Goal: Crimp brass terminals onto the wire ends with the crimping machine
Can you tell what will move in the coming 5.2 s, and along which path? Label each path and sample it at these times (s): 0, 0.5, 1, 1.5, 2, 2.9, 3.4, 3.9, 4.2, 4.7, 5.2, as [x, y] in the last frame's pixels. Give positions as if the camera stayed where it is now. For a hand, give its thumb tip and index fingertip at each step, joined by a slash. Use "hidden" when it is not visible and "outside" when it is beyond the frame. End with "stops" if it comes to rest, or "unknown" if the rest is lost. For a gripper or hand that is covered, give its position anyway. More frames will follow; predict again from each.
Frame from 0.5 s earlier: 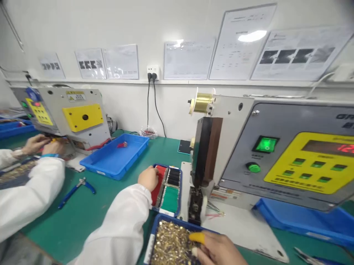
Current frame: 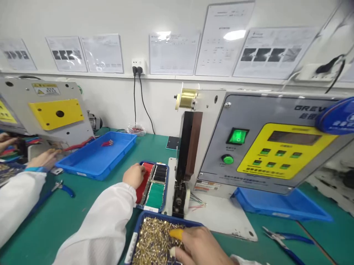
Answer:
brass terminal: hidden hidden hidden hidden hidden hidden hidden hidden hidden [175, 232] [190, 192]
left hand: [145, 172]/[147, 176] [146, 171]/[146, 176] [146, 171]/[147, 173] [148, 169]/[147, 173] [146, 171]/[147, 175] [161, 183]/[162, 187] [161, 180]/[163, 181] unknown
right hand: [179, 252]/[178, 246] [180, 245]/[184, 250] [183, 249]/[187, 250] [185, 252]/[190, 247] [184, 247]/[184, 258] [184, 239]/[185, 248] [185, 240]/[183, 245] [186, 239]/[187, 246] [189, 238]/[186, 243] [180, 231]/[176, 236] [195, 196]/[193, 197]

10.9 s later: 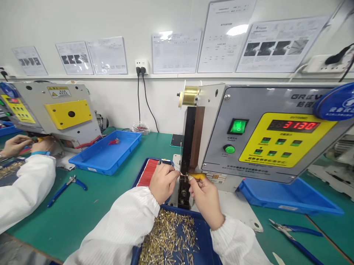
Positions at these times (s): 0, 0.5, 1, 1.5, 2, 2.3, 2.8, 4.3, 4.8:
short colored wires: [181, 174] [182, 174] [182, 174] [204, 193] hidden hidden hidden hidden hidden
brass terminal: hidden hidden hidden hidden hidden hidden hidden [178, 210] [191, 182]
left hand: [176, 174]/[180, 174] [176, 174]/[180, 174] [177, 174]/[180, 174] [176, 172]/[179, 173] [176, 173]/[178, 173] [176, 172]/[178, 174] [167, 168]/[168, 171] [163, 171]/[165, 173] [164, 169]/[165, 174]
right hand: [190, 176]/[190, 182] [190, 176]/[190, 183] [195, 177]/[194, 182] [216, 192]/[215, 195] [199, 202]/[203, 210] [188, 235]/[193, 233] [186, 224]/[187, 227] [179, 208]/[180, 210] [196, 184]/[194, 185]

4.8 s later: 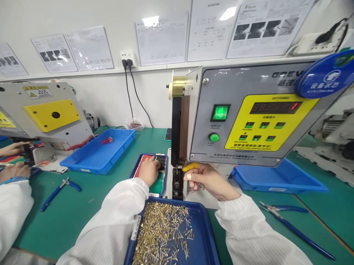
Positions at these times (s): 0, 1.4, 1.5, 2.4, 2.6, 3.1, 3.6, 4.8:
brass terminal: [181, 174] [179, 169] stops
short colored wires: [160, 166] [172, 167] stops
left hand: [158, 164]/[159, 168] [166, 167]/[171, 167] stops
right hand: [186, 176]/[185, 177] [181, 168]/[183, 174] stops

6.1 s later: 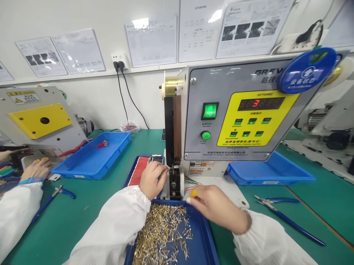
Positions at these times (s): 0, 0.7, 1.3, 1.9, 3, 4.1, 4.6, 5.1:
brass terminal: hidden hidden hidden hidden [179, 214] [173, 171] stops
left hand: [165, 170]/[168, 169] [166, 171]/[169, 171] [161, 166]/[163, 166] [137, 165]/[138, 165] [138, 165]/[140, 169] [152, 171]/[155, 173] [154, 166]/[156, 170] [155, 163]/[157, 167]
right hand: [190, 197]/[196, 205] [181, 221]/[181, 216] [181, 222]/[185, 221] [181, 214]/[183, 220] [183, 208]/[179, 216] [177, 173]/[179, 173] [177, 169]/[179, 173] [178, 169]/[179, 174]

